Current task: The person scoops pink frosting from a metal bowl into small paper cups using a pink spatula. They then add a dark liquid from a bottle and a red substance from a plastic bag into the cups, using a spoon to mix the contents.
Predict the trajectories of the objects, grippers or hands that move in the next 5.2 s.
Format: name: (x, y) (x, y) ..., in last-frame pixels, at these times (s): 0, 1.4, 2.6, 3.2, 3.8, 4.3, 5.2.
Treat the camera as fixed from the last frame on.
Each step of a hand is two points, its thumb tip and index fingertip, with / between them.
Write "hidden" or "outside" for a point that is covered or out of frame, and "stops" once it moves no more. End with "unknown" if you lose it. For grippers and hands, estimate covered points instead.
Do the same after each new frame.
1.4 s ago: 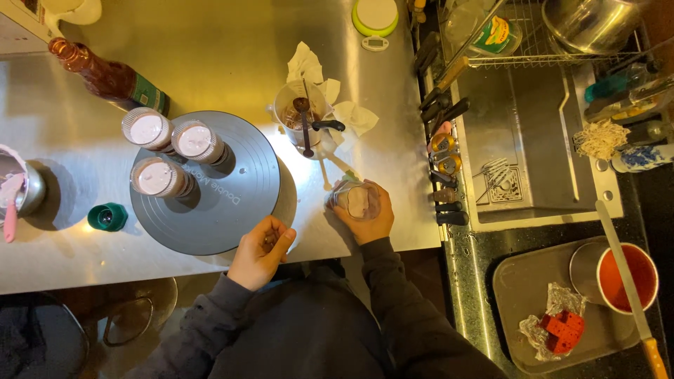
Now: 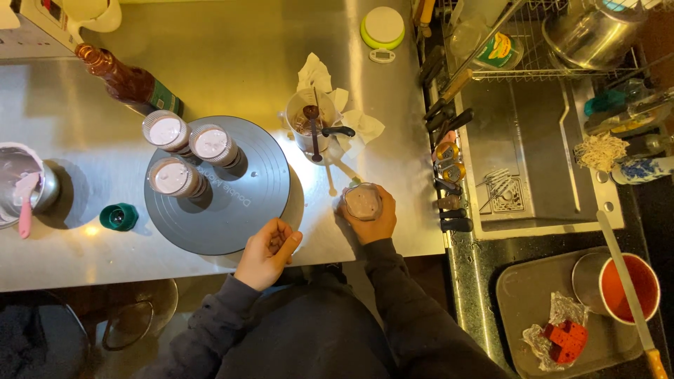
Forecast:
clear cup of pink cream: (361, 203) (360, 201) (238, 192) (240, 199) stops
red cake piece: (559, 339) (559, 339) (559, 339) (559, 339) (559, 339) (547, 326) (570, 329)
red cake strip: (570, 343) (570, 343) (570, 343) (570, 343) (557, 332) (562, 332) (569, 341)
left hand: (300, 235)/(291, 243) (282, 237)/(274, 247) (185, 236)/(184, 245) (370, 281)/(358, 282) (512, 340)/(493, 333) (529, 326)/(546, 317) (570, 338)/(577, 315)
right hand: (343, 209)/(371, 186) (336, 205)/(370, 184) (218, 222)/(243, 165) (518, 324)/(531, 327) (552, 329)/(573, 338) (543, 324)/(561, 333) (546, 330)/(566, 331)

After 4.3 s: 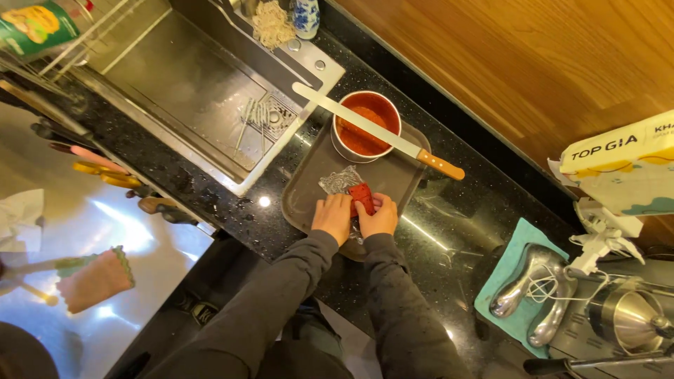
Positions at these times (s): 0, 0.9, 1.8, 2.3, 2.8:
red cake piece: (355, 205) (352, 200) (230, 238) outside outside
red cake strip: (364, 200) (366, 206) (276, 210) outside outside
left hand: (346, 217)/(350, 199) (357, 207)/(350, 184) (238, 243)/(227, 230) outside outside
right hand: (356, 203)/(375, 196) (356, 208)/(367, 196) (279, 210)/(296, 195) outside outside

